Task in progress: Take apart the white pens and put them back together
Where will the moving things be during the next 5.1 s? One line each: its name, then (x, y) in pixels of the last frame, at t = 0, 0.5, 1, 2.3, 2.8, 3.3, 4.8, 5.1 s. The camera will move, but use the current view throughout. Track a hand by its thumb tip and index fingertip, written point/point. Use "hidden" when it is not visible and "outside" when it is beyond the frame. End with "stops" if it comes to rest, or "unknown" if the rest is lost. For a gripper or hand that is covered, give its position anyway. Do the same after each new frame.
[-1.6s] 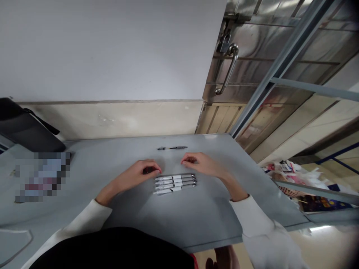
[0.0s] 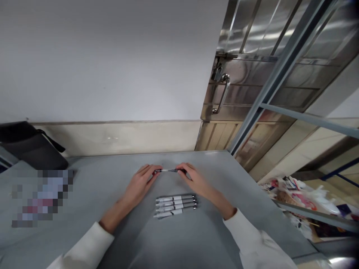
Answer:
dark gray retractable pen: (169, 170) (169, 175) (171, 175) (177, 167) (178, 175) (178, 176) (179, 177) (178, 172)
left hand: (159, 174)/(162, 171) (161, 176)/(163, 177) (161, 179)/(166, 176) (174, 170)/(177, 168) (172, 174)/(174, 175) (173, 176)/(175, 177) (173, 174)/(172, 186) (173, 175)/(174, 174)
right hand: (178, 172)/(175, 172) (181, 174)/(178, 179) (183, 176)/(180, 183) (184, 170)/(181, 169) (185, 174)/(182, 174) (183, 176)/(181, 174) (188, 175)/(190, 175) (187, 172)/(186, 169)

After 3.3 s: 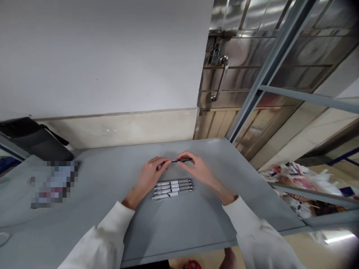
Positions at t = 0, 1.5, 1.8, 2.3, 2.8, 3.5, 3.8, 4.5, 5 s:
dark gray retractable pen: (174, 161) (175, 162) (174, 158) (165, 158) (163, 157) (162, 157) (162, 157) (164, 159) (156, 155)
black ink refill: hidden hidden hidden (178, 153) (178, 153) (177, 154) (177, 154) (178, 156) (182, 148)
left hand: (170, 162)/(172, 163) (170, 160)/(169, 171) (170, 161)/(171, 161) (166, 158)/(168, 158) (166, 157)/(167, 157) (166, 157)/(167, 157) (165, 157)/(166, 157) (167, 159)/(169, 158) (160, 154)/(161, 153)
right hand: (179, 161)/(177, 160) (183, 160)/(186, 161) (182, 157)/(182, 155) (188, 151)/(187, 150) (192, 149)/(191, 149) (196, 147)/(195, 147) (195, 149)/(193, 150) (187, 152)/(187, 161) (194, 146)/(193, 152)

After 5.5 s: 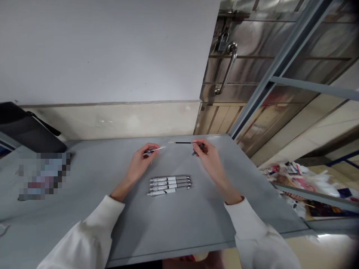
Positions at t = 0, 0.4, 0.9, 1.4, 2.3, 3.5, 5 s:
dark gray retractable pen: (154, 150) (155, 150) (156, 151) (157, 151) (157, 151) (157, 151) (161, 155)
black ink refill: (182, 143) (182, 143) (182, 144) (182, 145) (180, 142) (182, 145) (176, 153)
left hand: (159, 150)/(160, 149) (160, 151)/(160, 150) (160, 151)/(161, 150) (161, 152)/(161, 151) (161, 152)/(162, 151) (161, 152)/(162, 150) (165, 155)/(166, 154)
right hand: (193, 143)/(192, 143) (194, 143)/(192, 144) (195, 142)/(193, 149) (196, 141)/(195, 154) (192, 142)/(192, 145) (197, 140)/(199, 154) (184, 149)/(184, 160)

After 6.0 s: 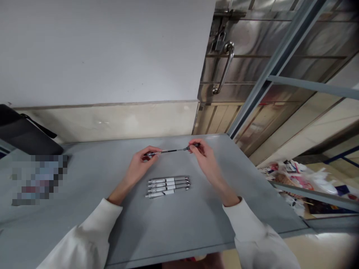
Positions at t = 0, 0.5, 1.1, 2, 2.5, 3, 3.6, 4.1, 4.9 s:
dark gray retractable pen: (155, 153) (157, 153) (169, 156) stops
left hand: (160, 154)/(161, 153) (160, 154)/(162, 154) (164, 158)/(166, 157) (165, 158)/(166, 157) stops
right hand: (190, 145)/(190, 145) (185, 148)/(186, 148) (178, 155)/(177, 153) (185, 149)/(180, 149) (184, 151)/(179, 151) (181, 152)/(178, 153) (179, 156)/(176, 153) stops

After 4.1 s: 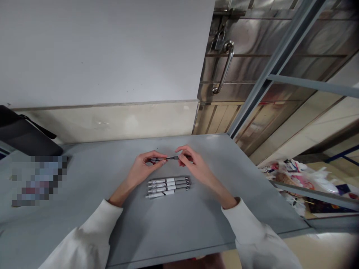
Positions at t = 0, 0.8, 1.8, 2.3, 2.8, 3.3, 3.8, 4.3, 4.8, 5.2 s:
dark gray retractable pen: (169, 158) (169, 158) (168, 159) (167, 165) (197, 152) (200, 152) (199, 152) (200, 151) (199, 151) (179, 154)
left hand: (166, 160)/(167, 158) (167, 160)/(167, 159) (166, 158)/(168, 158) (171, 162)/(171, 172) (161, 151)/(166, 161) (159, 151)/(165, 160) (159, 151)/(165, 160) (160, 151)/(165, 160) (160, 152)/(165, 160) (166, 158)/(167, 152)
right hand: (179, 155)/(176, 154) (178, 156)/(175, 155) (178, 157)/(172, 158) (173, 157)/(171, 157) (209, 134)/(207, 138) (215, 135)/(215, 145) (214, 137)/(214, 144) (217, 134)/(216, 144) (216, 135)/(214, 143) (179, 153)/(178, 153)

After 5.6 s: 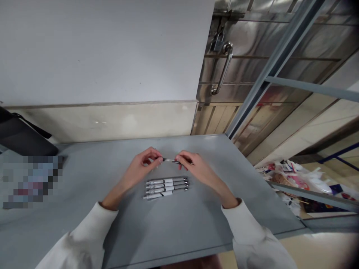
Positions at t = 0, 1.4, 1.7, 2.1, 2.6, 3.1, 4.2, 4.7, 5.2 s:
dark gray retractable pen: (171, 161) (166, 177) (163, 177) (164, 177) (163, 176) (164, 170) (163, 153) stops
white pen: (167, 180) (167, 180) (165, 181) (165, 180) (164, 180) (164, 174) (163, 156) stops
white pen: (167, 185) (167, 185) (166, 186) (165, 185) (164, 184) (165, 177) (163, 159) stops
white pen: (168, 188) (168, 188) (166, 189) (165, 189) (165, 189) (165, 181) (163, 162) stops
white pen: (159, 195) (159, 195) (159, 194) (160, 193) (159, 192) (160, 185) (160, 164) stops
left hand: (163, 159)/(161, 160) (150, 174)/(152, 171) (147, 201)/(151, 180) (147, 176)/(148, 168) (140, 171)/(147, 164) (143, 165)/(151, 160) (146, 146)/(153, 144) (146, 149)/(151, 147) (145, 156)/(152, 154)
right hand: (177, 158)/(176, 165) (180, 166)/(177, 171) (179, 177)/(175, 174) (179, 169)/(174, 166) (180, 166)/(174, 160) (179, 160)/(173, 154) (174, 144)/(170, 141) (181, 148)/(176, 146) (184, 149)/(179, 148)

